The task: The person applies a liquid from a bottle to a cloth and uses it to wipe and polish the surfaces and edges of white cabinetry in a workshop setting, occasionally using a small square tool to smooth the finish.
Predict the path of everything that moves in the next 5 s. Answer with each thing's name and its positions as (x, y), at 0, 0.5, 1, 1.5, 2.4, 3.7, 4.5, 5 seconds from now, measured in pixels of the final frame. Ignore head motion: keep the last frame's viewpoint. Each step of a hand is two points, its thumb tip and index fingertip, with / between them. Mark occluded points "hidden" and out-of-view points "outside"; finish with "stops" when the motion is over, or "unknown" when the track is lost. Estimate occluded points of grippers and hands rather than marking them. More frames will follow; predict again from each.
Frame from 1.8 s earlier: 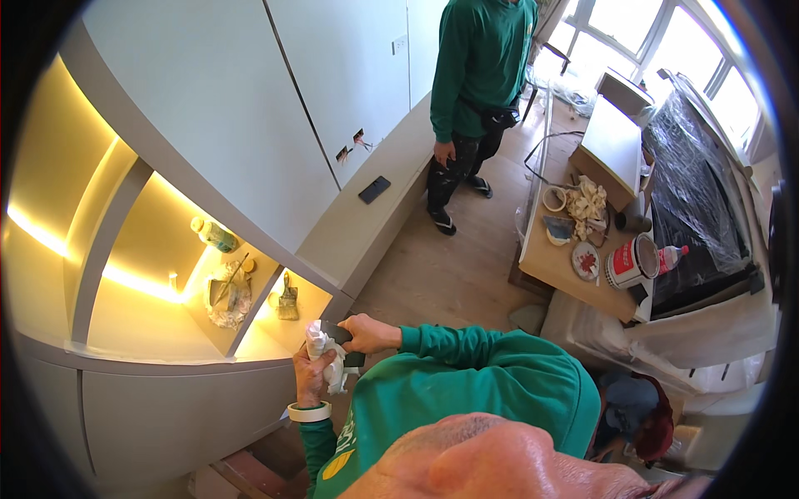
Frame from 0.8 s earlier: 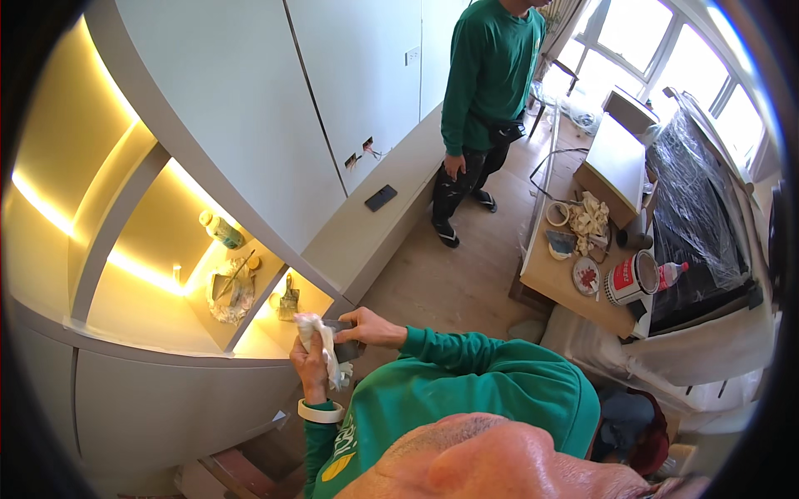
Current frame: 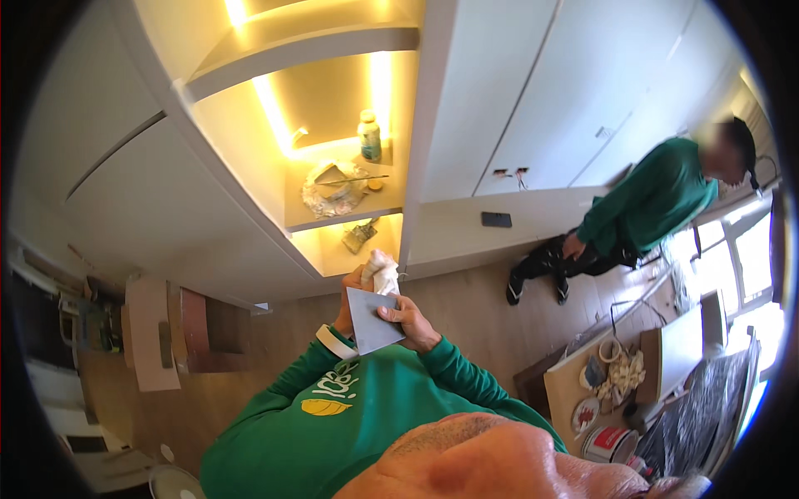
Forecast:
crumpled white cloth: (381, 272) (290, 279) (217, 15) (234, 30) (217, 54) (206, 63) (234, 384) (146, 351)
square metal scraper: (376, 321) (395, 288) (384, 287) (421, 299) (423, 292) (438, 301) (417, 286) (425, 299)
left hand: (381, 270)/(389, 268) (272, 244)/(286, 243) outside (245, 21)/(242, 18) (250, 39)/(238, 39) (199, 32)/(217, 13) (172, 433)/(198, 411) (89, 368)/(112, 367)
right hand: (381, 308)/(366, 302) (400, 281)/(392, 272) (393, 280)/(388, 273) (430, 289)/(426, 286) (434, 284)/(429, 280) (445, 295)/(442, 291) (426, 280)/(424, 278) (428, 294)/(435, 294)

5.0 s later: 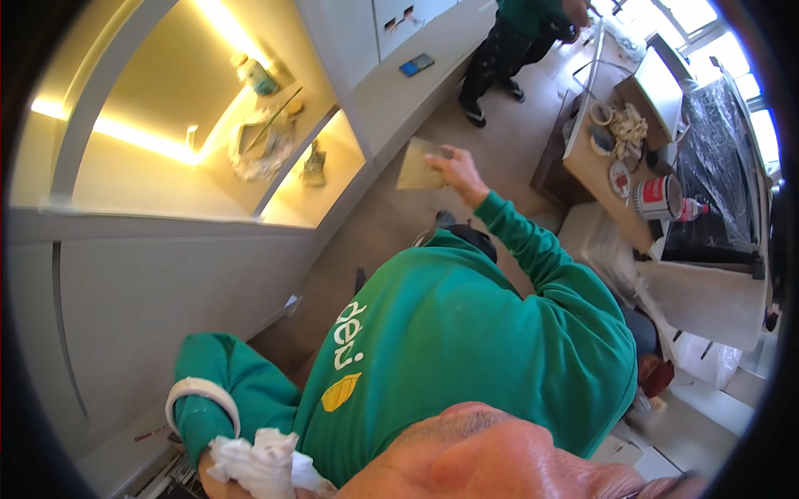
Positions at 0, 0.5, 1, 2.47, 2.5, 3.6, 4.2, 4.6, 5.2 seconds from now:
crumpled white cloth: (265, 465) (207, 443) (317, 293) (222, 283) (204, 291) (235, 219) (250, 203) (213, 245) (234, 334)
square metal scraper: (423, 166) (353, 213) (371, 181) (331, 156) (327, 156) (283, 124) (283, 118) (240, 54) (203, 298)
left hand: outside (178, 463)/(176, 443) (298, 286)/(302, 278) (215, 267)/(190, 259) (195, 279)/(168, 274) (218, 210)/(200, 200) (266, 200)/(226, 163) (207, 239)/(193, 200) (210, 324)/(208, 327)
right hand: (424, 158)/(428, 155) (353, 210)/(357, 206) (373, 170)/(371, 175) (337, 144)/(336, 149) (329, 146)/(329, 150) (287, 103)/(266, 115) (295, 99)/(276, 100) (260, 61)/(239, 49) unknown

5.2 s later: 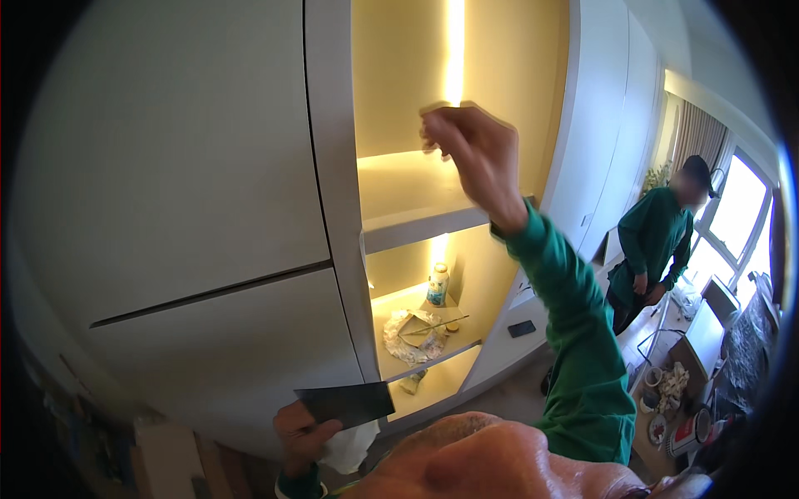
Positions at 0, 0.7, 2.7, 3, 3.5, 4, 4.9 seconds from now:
crumpled white cloth: (351, 444) (327, 464) (303, 441) (333, 434) (425, 432) (522, 422) (534, 417)
square metal scraper: (347, 404) (289, 442) (287, 411) (331, 398) (428, 390) (522, 381) (531, 376)
left hand: (336, 424)/(328, 424) (300, 468)/(296, 464) (289, 433)/(285, 416) (320, 408)/(328, 399) (411, 395)/(417, 402) (511, 390)/(511, 403) (527, 384)/(528, 387)
right hand: (425, 133)/(422, 125) outside unknown

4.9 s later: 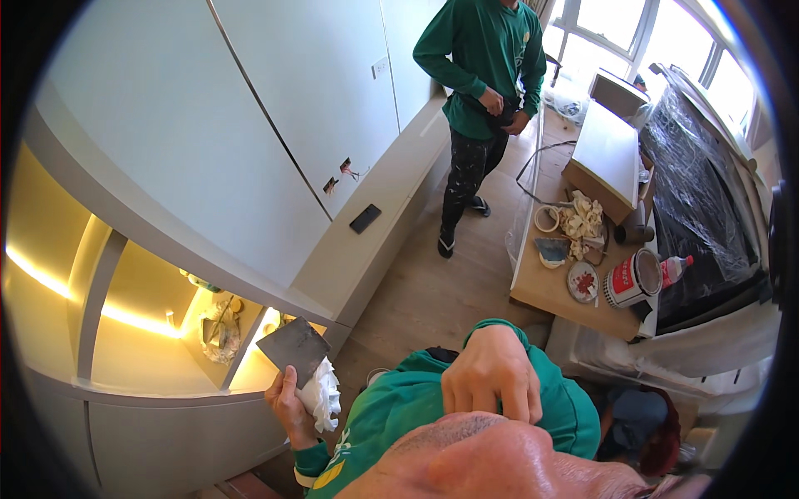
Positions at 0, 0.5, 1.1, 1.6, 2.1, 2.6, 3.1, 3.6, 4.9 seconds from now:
crumpled white cloth: (321, 394) (314, 396) (312, 393) (314, 389) (319, 391) (336, 406) (317, 391) (239, 408) (55, 310)
square metal scraper: (293, 351) (285, 353) (284, 352) (285, 349) (290, 351) (316, 361) (299, 278) (120, 177) (37, 218)
left hand: (288, 366)/(298, 363) (280, 371)/(290, 366) (278, 367)/(290, 369) (280, 365)/(290, 360) (283, 367)/(294, 373) (304, 377)/(314, 379) (295, 377)/(305, 367) (213, 412)/(204, 388) (51, 293)/(53, 280)
right hand: (521, 437)/(519, 428) (503, 445)/(499, 435) (427, 408)/(392, 408) (381, 407)/(362, 404) (365, 386)/(354, 386) (331, 371)/(309, 351) (302, 282)/(288, 291) (117, 197)/(106, 190) unknown

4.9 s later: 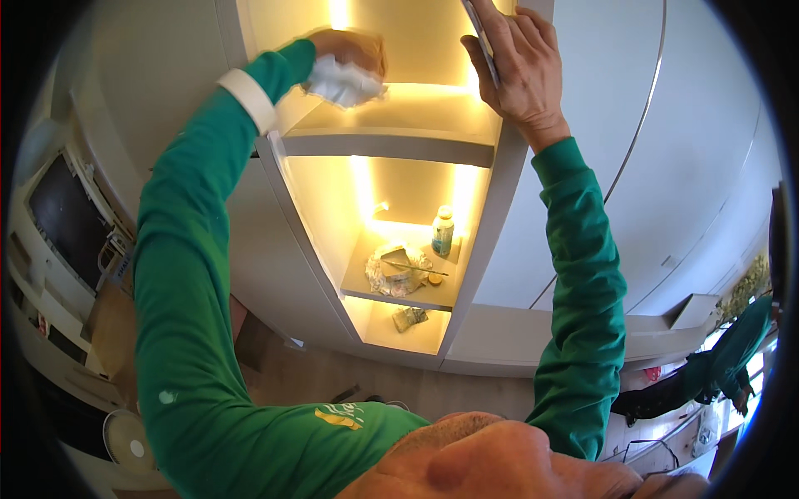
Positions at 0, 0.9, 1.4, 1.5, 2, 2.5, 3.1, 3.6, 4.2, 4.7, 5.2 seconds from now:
crumpled white cloth: (343, 81) (421, 78) (447, 82) (417, 78) (316, 216) (285, 281) (249, 206) (266, 144) (261, 199) (240, 206) (222, 156)
square metal scraper: (481, 37) (504, 40) (501, 41) (497, 39) (490, 16) (489, 16) (498, 32) outside (276, 43) (244, 30) (253, 1)
left hand: (361, 71)/(372, 68) (433, 77)/(429, 63) (448, 78)/(446, 65) (434, 77)/(433, 64) (310, 178)/(323, 168) (265, 256)/(289, 246) (256, 186)/(239, 116) (303, 116)/(279, 39) (302, 186)/(289, 107) (285, 190)/(269, 122) (238, 129)/(230, 69)
right hand: (472, 30)/outside (482, 32)/outside (482, 33)/outside (483, 33)/outside (484, 33)/outside (485, 34)/outside (494, 34)/outside (377, 12)/outside (304, 39)/(251, 19) (253, 52)/(235, 3) (280, 13)/outside

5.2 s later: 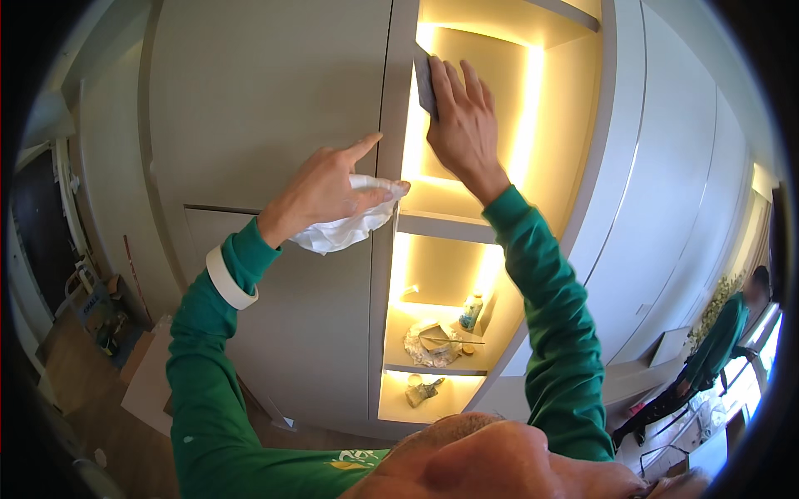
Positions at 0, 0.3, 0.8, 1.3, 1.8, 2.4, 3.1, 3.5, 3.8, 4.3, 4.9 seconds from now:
crumpled white cloth: (350, 218) (359, 228) (353, 233) (323, 260) (329, 267) (328, 271) (295, 297) (280, 347) (286, 361) (296, 414) (381, 430)
square metal scraper: (426, 81) (406, 57) (415, 18) (419, 27) outside outside (509, 52) (505, 186) hidden hidden hidden
left hand: (384, 196)/(375, 133) (415, 211)/(394, 145) (407, 213)/(388, 146) (364, 239)/(353, 170) (369, 243)/(357, 175) (367, 249)/(351, 187) (312, 271)/(307, 238) (282, 326)/(281, 307) (293, 339)/(292, 322) (295, 392)/(297, 391) (384, 417)/(379, 415)
right hand: (441, 103)/(436, 59) (428, 68)/(413, 36) (437, 22)/(423, 1) (449, 44)/(422, 11) outside outside (511, 44)/(506, 21) (497, 171)/(496, 170) (484, 189)/(488, 184) (501, 278)/(498, 263) (394, 428)/(392, 435)

